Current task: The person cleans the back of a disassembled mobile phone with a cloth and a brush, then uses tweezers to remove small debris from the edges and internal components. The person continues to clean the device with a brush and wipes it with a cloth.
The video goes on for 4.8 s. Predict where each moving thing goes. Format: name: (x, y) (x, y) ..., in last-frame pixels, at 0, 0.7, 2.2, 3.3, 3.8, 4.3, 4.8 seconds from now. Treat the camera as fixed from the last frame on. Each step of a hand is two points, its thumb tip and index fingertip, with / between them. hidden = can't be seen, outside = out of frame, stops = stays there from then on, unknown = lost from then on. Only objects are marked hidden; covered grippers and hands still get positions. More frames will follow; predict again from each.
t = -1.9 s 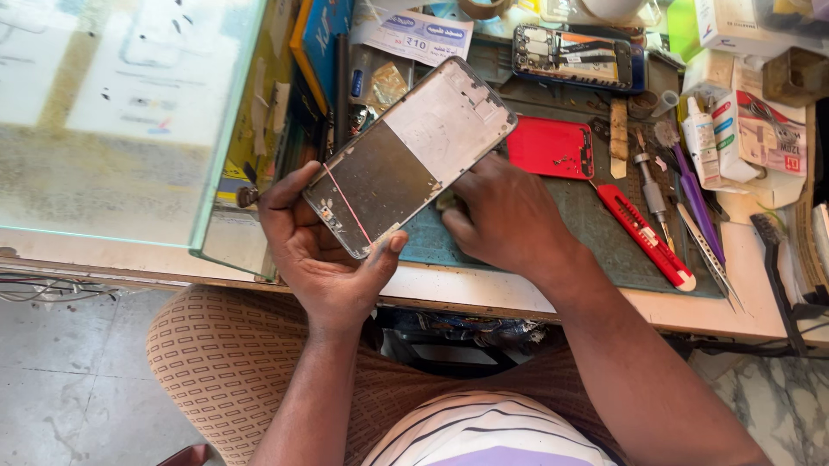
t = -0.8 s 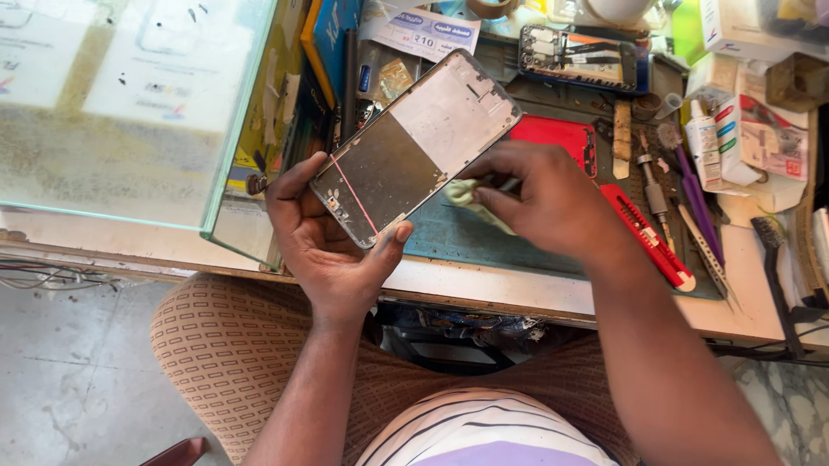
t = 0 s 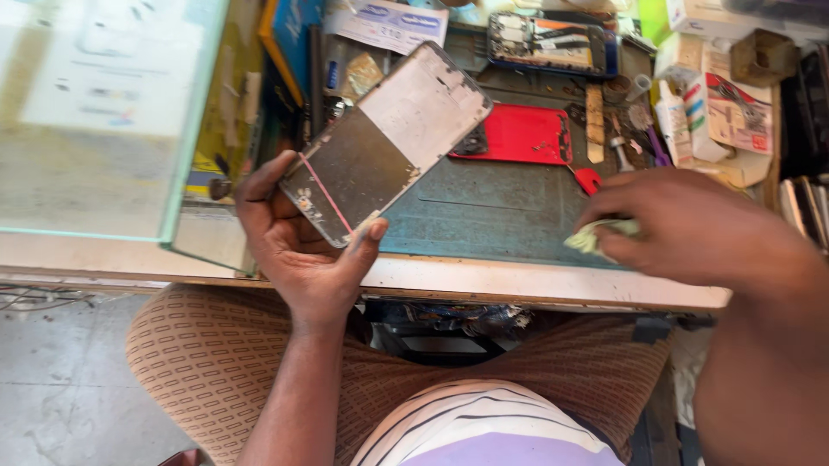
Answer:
black and silver phone screen panel: (385, 144) (385, 142) (389, 145) (432, 178) (472, 215) (495, 229) (523, 233)
pale green cloth: (597, 237) (440, 260) (530, 272) (582, 249) outside (391, 9) (391, 9)
left hand: (379, 225)/(284, 168) (381, 222)/(287, 166) (382, 220)/(284, 155) (421, 238)/(351, 156) (458, 268)/(420, 176) (468, 284)/(440, 186) (502, 282)/(479, 188)
right hand: (598, 246)/(584, 230) (492, 248)/(477, 227) (514, 282)/(505, 255) (605, 245)/(598, 218) outside (574, 139)/(561, 93) (625, 222)/(628, 188)

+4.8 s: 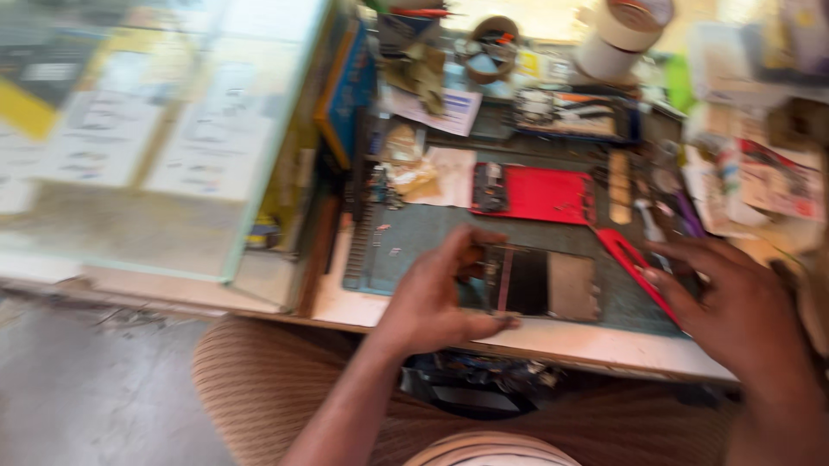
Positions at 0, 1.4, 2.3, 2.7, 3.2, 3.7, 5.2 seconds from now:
red utility knife: (640, 273) (673, 313) (643, 393) (692, 247) (684, 244) stops
silver tweezers: (713, 276) (713, 276) (713, 276) (740, 293) (772, 314) (718, 300) (670, 299)
left hand: (516, 328)/(499, 240) (532, 331)/(521, 271) (549, 386)/(540, 376) (511, 356)/(477, 349) (485, 313)/(464, 256) (492, 309)/(489, 234) (487, 310)/(491, 240)
right hand: (653, 277)/(655, 244) (653, 340)/(665, 311) (653, 408)/(642, 369) (705, 270)/(737, 233) (770, 333)/(782, 293) (679, 316)/(694, 304) (628, 329)/(645, 321)

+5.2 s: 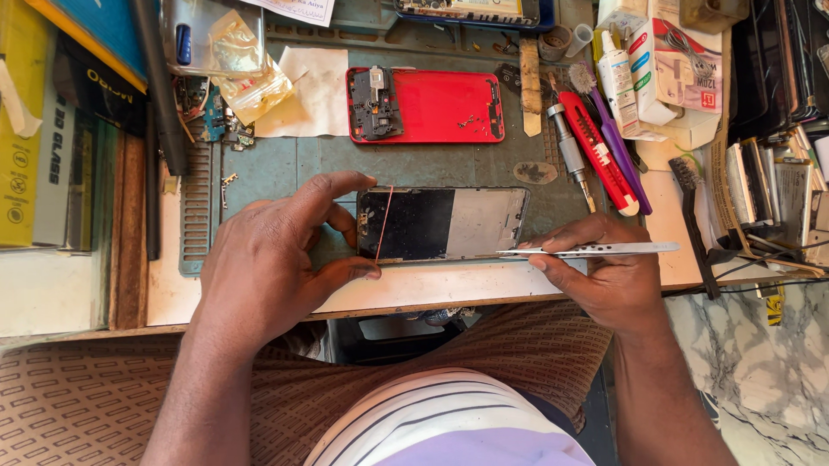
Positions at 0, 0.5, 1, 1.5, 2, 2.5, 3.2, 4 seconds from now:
silver tweezers: (589, 250) (594, 248) (583, 256) (584, 260) (590, 252) (592, 250) (594, 248) (578, 265)

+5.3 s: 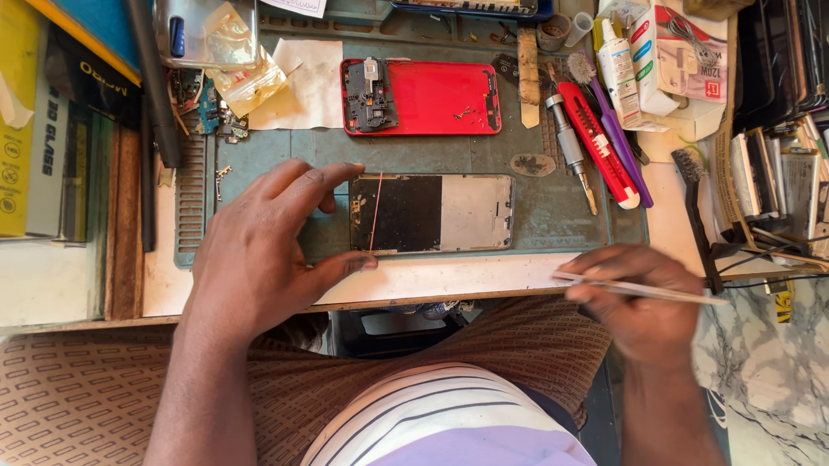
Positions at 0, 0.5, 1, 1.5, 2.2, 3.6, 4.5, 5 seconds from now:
silver tweezers: (637, 289) (553, 355) (612, 413) (592, 399) (569, 249) hidden (571, 266) (714, 289)
left hand: (370, 265)/(355, 168) (366, 263)/(349, 165) (455, 384)/(449, 323) (451, 388)/(425, 397) (293, 250)/(290, 246) (330, 373)/(304, 299) (347, 244)/(317, 192) (352, 274)/(332, 214)
right hand: (580, 291)/(596, 276) (522, 335)/(533, 335) (529, 395)/(547, 390) (552, 416)/(532, 386) (540, 245)/(553, 233) (416, 422)/(338, 410) (550, 262)/(549, 243) (674, 242)/(631, 237)

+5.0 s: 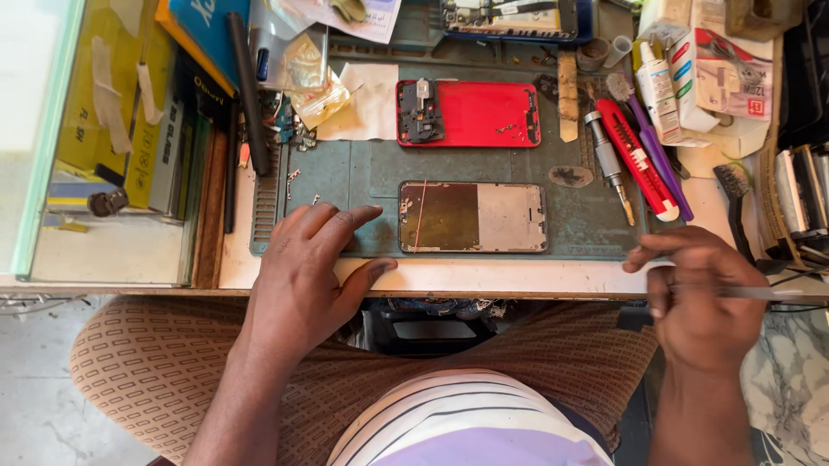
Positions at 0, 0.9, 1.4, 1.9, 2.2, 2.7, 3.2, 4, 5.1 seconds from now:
black and silver phone screen panel: (471, 217) (471, 217) (456, 224) (449, 227) (449, 226) (451, 223) stops
silver tweezers: (732, 291) (572, 235) (495, 229) (473, 237) (475, 236) (474, 236) (474, 238) stops
left hand: (386, 264)/(372, 211) (367, 237)/(394, 179) (382, 214)/(392, 186) (387, 212)/(387, 190) (387, 211)/(386, 189) (387, 210)/(387, 189) (386, 209)/(388, 189) (384, 209)/(382, 191) (380, 208)/(382, 194)
right hand: (690, 245)/(650, 242) (529, 226)/(529, 215) (449, 238)/(445, 221) (422, 244)/(422, 232) (424, 243)/(425, 231) (423, 243)/(424, 233) (423, 247)/(426, 236) (427, 260)/(428, 248) (426, 260)/(424, 247)

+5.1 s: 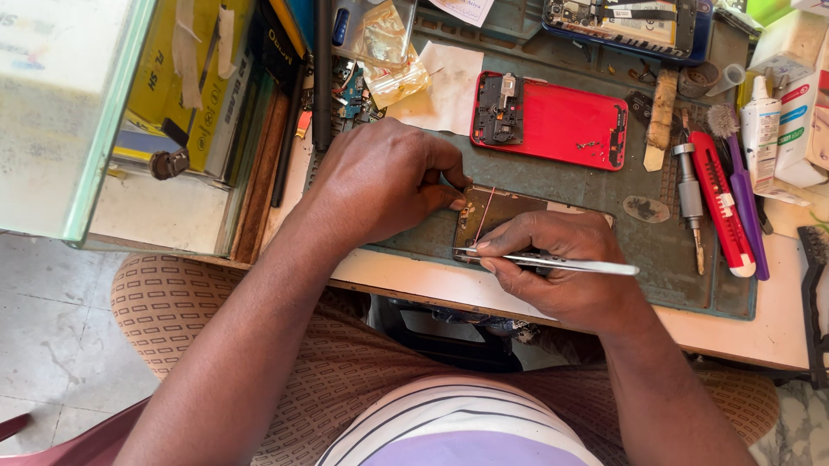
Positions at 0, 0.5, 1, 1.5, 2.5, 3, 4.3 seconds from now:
silver tweezers: (548, 261) (553, 259) (548, 260) (549, 257) (560, 252) (584, 243) (549, 246)
left hand: (448, 198)/(453, 183) (451, 202)/(454, 182) (454, 202)/(453, 183) (453, 202)/(452, 183) (456, 210)/(452, 184) (434, 253)/(458, 187) (444, 210)/(441, 177)
right hand: (491, 266)/(493, 252) (499, 262)/(501, 251) (490, 262)/(494, 250) (492, 262)/(496, 252) (505, 245)/(507, 232) (530, 228)/(531, 217) (492, 248)/(498, 241)

